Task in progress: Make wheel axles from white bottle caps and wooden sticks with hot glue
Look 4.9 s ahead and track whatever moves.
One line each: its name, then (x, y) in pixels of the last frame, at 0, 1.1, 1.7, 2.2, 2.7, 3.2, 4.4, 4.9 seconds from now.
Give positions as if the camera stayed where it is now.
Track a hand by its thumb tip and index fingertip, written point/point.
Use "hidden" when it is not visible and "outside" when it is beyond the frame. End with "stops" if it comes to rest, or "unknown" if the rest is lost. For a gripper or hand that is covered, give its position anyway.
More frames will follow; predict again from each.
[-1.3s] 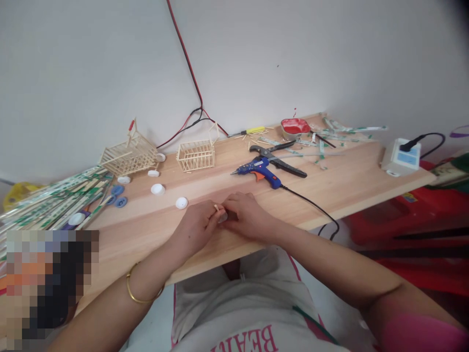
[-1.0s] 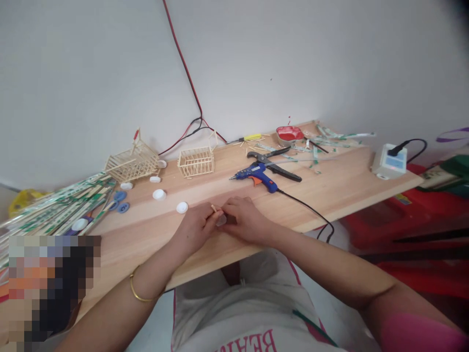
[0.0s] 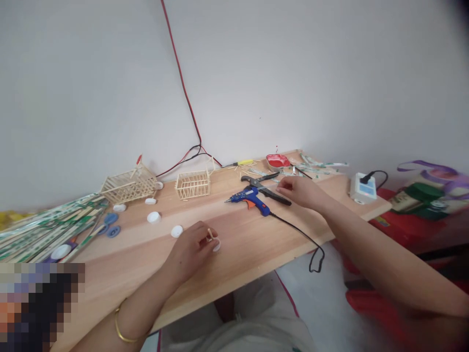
blue hot glue gun: (249, 197) (266, 193) (243, 229) (233, 230) (231, 230) (231, 231) (230, 224) (239, 215)
white bottle cap: (216, 245) (214, 245) (208, 241) stops
short wooden stick: (211, 235) (207, 237) (203, 232) (204, 232) (203, 230) (203, 231) (205, 231) (200, 228)
left hand: (214, 240)/(216, 242) (211, 240)/(214, 240) (205, 236)/(209, 237) (208, 235)/(211, 238) (206, 232)/(208, 239) (205, 233)/(207, 239) (205, 234)/(207, 242) (203, 231)/(207, 237)
right hand: (278, 188)/(281, 191) (259, 210)/(253, 202) (248, 243)/(241, 245) (235, 240)/(238, 244) (232, 240)/(239, 246) (231, 240)/(236, 243) (230, 232)/(241, 240) (238, 226)/(234, 219)

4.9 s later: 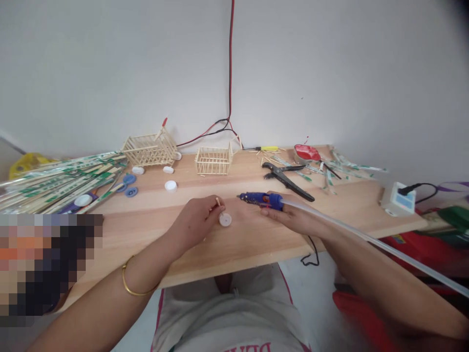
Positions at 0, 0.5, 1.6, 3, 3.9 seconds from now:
blue hot glue gun: (263, 199) (262, 194) (245, 195) stops
white bottle cap: (225, 219) (227, 220) (226, 219) (226, 219) (227, 205)
short wooden stick: (219, 204) (222, 209) (222, 208) (225, 209) (247, 200)
left hand: (223, 207)/(225, 214) (224, 213)/(226, 219) (225, 212)/(226, 219) (226, 213)/(226, 221) (225, 203)/(234, 204)
right hand: (261, 210)/(254, 203) (261, 202)/(264, 195) (225, 227)/(229, 216) (226, 226)/(232, 220) (226, 216)/(224, 202)

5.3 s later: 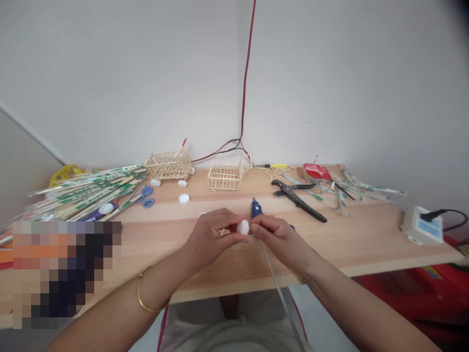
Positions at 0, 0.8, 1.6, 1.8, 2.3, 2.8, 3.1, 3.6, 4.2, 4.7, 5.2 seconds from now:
left hand: (249, 239)/(249, 225) (250, 237)/(249, 221) (244, 237)/(249, 223) (245, 239)/(251, 223) (243, 232)/(247, 220) (244, 233)/(248, 220) (244, 232)/(247, 219) (242, 231)/(244, 218) stops
right hand: (252, 227)/(251, 236) (246, 225)/(242, 232) (244, 229)/(238, 229) (245, 231)/(237, 230) (248, 225)/(237, 225) (245, 226)/(240, 226) (244, 225)/(242, 227) (242, 225)/(239, 226) (240, 224)/(237, 223) (240, 224)/(241, 229) (240, 227)/(239, 225)

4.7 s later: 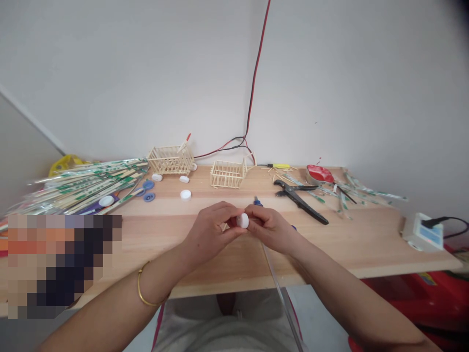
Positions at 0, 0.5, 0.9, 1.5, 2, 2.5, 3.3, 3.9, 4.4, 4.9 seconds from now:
white bottle cap: (243, 221) (241, 223) (242, 223) (241, 224) (238, 216) (234, 205) (236, 208) stops
short wooden stick: hidden hidden hidden hidden (251, 219) (249, 205) (238, 197) (240, 194) (234, 194) (234, 194)
left hand: (244, 230)/(246, 220) (242, 229)/(244, 223) (244, 230)/(246, 223) (243, 230)/(244, 226) (241, 224)/(245, 212) (234, 206)/(241, 203) (232, 202)/(242, 204) (236, 208)/(239, 206) (238, 211)/(237, 209) (240, 212)/(239, 210)
right hand: (243, 222)/(244, 227) (243, 225)/(241, 222) (243, 225)/(247, 225) (242, 224)/(246, 226) (244, 225)/(241, 220) (248, 214)/(243, 205) (241, 215)/(236, 205) (249, 201)/(242, 204) (244, 211)/(242, 206) (240, 213)/(241, 208)

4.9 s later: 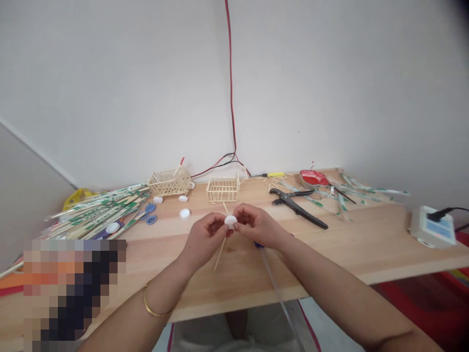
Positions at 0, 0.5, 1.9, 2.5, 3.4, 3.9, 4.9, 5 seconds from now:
white bottle cap: (231, 221) (227, 221) (225, 229) (228, 225) (209, 220) (220, 227) stops
short wooden stick: (226, 209) (221, 209) (221, 215) (221, 217) (206, 208) (221, 218) (222, 213) (222, 213)
white bottle cap: hidden hidden hidden hidden (202, 235) (204, 230) (208, 219) (208, 217)
left hand: (232, 227)/(232, 225) (229, 227)/(227, 227) (227, 221)/(226, 223) (225, 222)/(228, 226) (213, 212)/(209, 212) (221, 221)/(223, 220) (207, 224)/(212, 219) (208, 223)/(213, 215)
right hand: (233, 227)/(234, 222) (233, 228)/(232, 224) (232, 229)/(226, 227) (228, 232)/(225, 224) (234, 228)/(231, 229) (250, 219)/(248, 221) (273, 240)/(267, 236) (273, 240)/(267, 236)

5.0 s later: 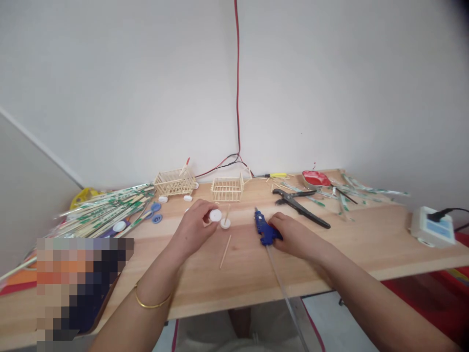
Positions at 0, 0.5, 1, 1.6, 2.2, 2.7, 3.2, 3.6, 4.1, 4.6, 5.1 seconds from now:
white bottle cap: (226, 224) (228, 224) (229, 224) (237, 244) (237, 248) (232, 245) (216, 235) (217, 231) (218, 226) stops
short wooden stick: (228, 212) (228, 212) (229, 211) (244, 225) (244, 230) (237, 230) (221, 221) (219, 218) (218, 214) (220, 214) hidden
white bottle cap: (215, 215) (231, 215) (244, 203) (252, 208) (250, 212) (245, 214) (241, 220) (240, 218) (241, 215) (241, 217) (239, 213)
left hand: (215, 221)/(220, 213) (231, 221)/(233, 213) (229, 213)/(232, 207) (252, 214)/(251, 222) (251, 216)/(246, 222) (247, 217)/(243, 222) (230, 210)/(228, 215) (221, 220)/(222, 222) (226, 209)/(219, 207) (225, 221)/(221, 209) (234, 209)/(237, 204)
right hand: (278, 238)/(272, 234) (239, 230)/(235, 205) (244, 212)/(240, 199) (258, 214)/(247, 204) (254, 221)/(245, 209) (250, 217)/(244, 211) (244, 228)/(242, 217) (244, 227)/(241, 215) (245, 222)/(242, 213) (244, 224)/(241, 215) (240, 221)/(238, 209)

